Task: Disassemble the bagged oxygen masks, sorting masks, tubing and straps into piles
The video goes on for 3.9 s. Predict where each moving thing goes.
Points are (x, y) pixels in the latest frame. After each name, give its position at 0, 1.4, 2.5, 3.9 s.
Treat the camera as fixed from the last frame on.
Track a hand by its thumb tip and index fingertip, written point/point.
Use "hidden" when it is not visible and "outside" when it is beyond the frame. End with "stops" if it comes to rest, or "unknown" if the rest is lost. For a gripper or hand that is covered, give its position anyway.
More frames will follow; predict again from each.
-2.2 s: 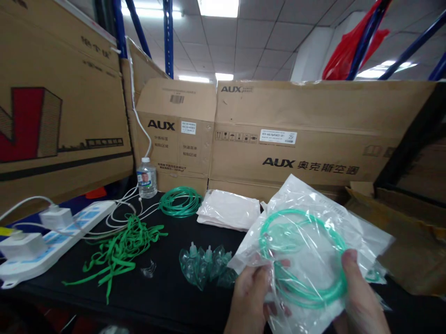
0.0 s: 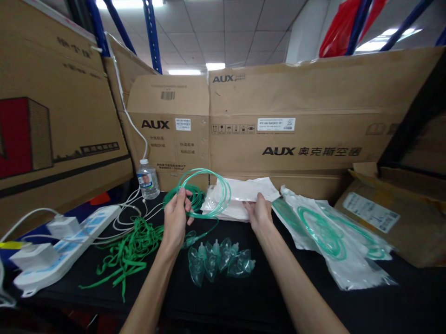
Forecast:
coiled green tubing: (203, 193) (200, 201) (277, 238) (267, 266)
clear green oxygen mask: (192, 238) (183, 245) (233, 219) (274, 253)
left hand: (189, 185)/(193, 195) (187, 195)/(189, 205) (248, 222)/(243, 194) (271, 229)/(265, 237)
right hand: (254, 187)/(254, 187) (206, 203)/(204, 207) (264, 210)/(256, 196) (267, 226)/(261, 229)

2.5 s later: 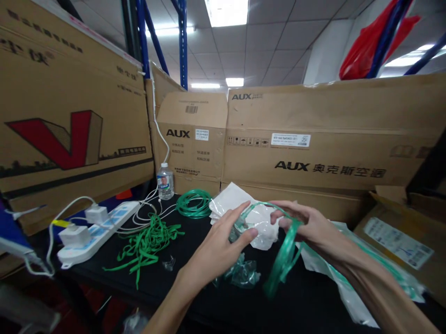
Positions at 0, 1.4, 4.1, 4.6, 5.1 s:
coiled green tubing: (282, 249) (272, 275) (199, 203) (213, 205) hidden
clear green oxygen mask: (242, 225) (280, 264) hidden (301, 293) (286, 281)
left hand: (256, 229)/(252, 204) (278, 240)/(272, 248) (200, 204)/(199, 198) (216, 269)/(213, 251) (221, 266)/(220, 242)
right hand: (272, 220)/(265, 207) (274, 237)/(268, 240) unknown

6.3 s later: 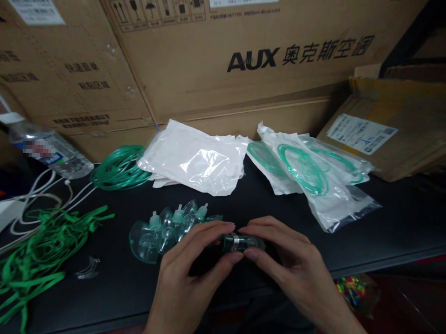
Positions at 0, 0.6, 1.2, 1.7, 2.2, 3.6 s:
clear green oxygen mask: (241, 245) (253, 265) (257, 264) (259, 268) (259, 264) (258, 257)
small metal nose clip: (236, 243) (242, 251) (243, 251) (244, 254) (243, 250) (237, 252)
left hand: (232, 250)/(234, 231) (240, 262)/(246, 246) (236, 260)/(250, 244) (236, 263)/(249, 254) (238, 262)/(246, 246) (234, 250)/(239, 243)
right hand: (243, 247)/(238, 237) (245, 256)/(242, 261) (244, 246)/(245, 257) (243, 252)/(244, 264) (242, 250)/(247, 261) (244, 260)/(243, 252)

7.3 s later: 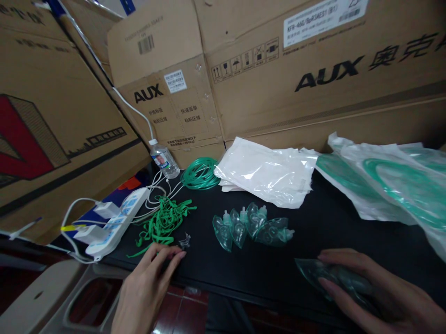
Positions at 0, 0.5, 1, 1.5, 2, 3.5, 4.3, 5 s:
clear and white plastic bag: (268, 172) (268, 172) (268, 172) (268, 172) (268, 172) (258, 173) stops
clear green oxygen mask: hidden (331, 280) (332, 254) (299, 237) (283, 238) stops
small metal nose clip: (181, 250) (188, 241) (182, 239) hidden hidden hidden hidden hidden
clear and white plastic bag: (404, 186) (404, 186) (404, 186) (404, 186) (404, 186) (404, 186) (415, 200) (402, 189)
coiled green tubing: (404, 187) (404, 187) (404, 187) (404, 187) (404, 187) (404, 187) (389, 190) (388, 182)
clear green oxygen mask: hidden hidden hidden hidden (427, 194) (427, 194) (392, 195) (389, 188)
left hand: (180, 259)/(181, 255) (194, 245)/(187, 247) (188, 242)/(178, 238) (255, 232)/(255, 213) (263, 236)/(273, 225) (254, 169)/(251, 160) outside (422, 210)/(391, 201)

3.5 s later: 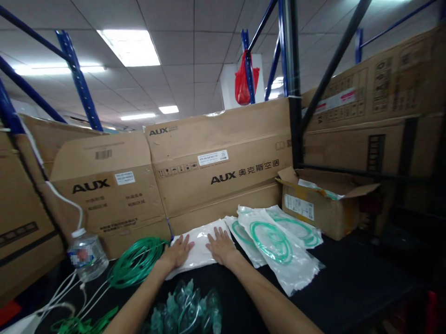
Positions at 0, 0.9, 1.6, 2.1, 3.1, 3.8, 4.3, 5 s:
clear and white plastic bag: (277, 249) (278, 245) (269, 240) (268, 234) hidden (188, 248) (198, 243) (183, 255)
coiled green tubing: (270, 241) (272, 241) (267, 236) (267, 233) (209, 322) outside outside (209, 303)
clear green oxygen mask: (272, 243) (275, 243) (270, 239) (271, 237) (218, 320) outside (153, 333) (217, 311)
left hand: (194, 244)/(192, 235) (307, 296)/(298, 278) (276, 253)/(270, 250) (271, 246)/(263, 244) outside outside unknown
right hand: (203, 246)/(204, 233) (277, 230)/(279, 226) (274, 229)/(277, 227) (273, 212)/(273, 210) unknown

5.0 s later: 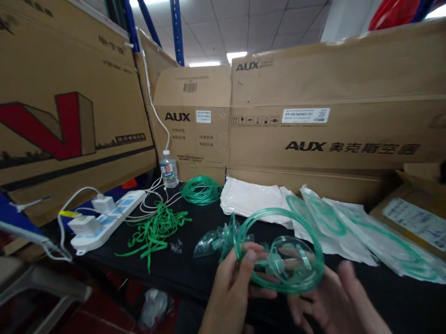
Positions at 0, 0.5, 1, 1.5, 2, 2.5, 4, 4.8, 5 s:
coiled green tubing: (279, 250) (279, 250) (278, 235) (280, 198) (262, 185) (240, 187) (200, 177) (203, 186) (205, 186)
clear green oxygen mask: (289, 262) (293, 263) (304, 252) (327, 222) (319, 215) (311, 211) (348, 256) (344, 261) (342, 258)
left hand: (255, 245)/(259, 249) (264, 252)/(267, 264) (281, 229)/(276, 238) (303, 204)/(305, 206) (312, 191)/(307, 203) (299, 181)/(285, 195) (212, 158)/(209, 160) (189, 200)/(192, 191) (188, 199)/(192, 188)

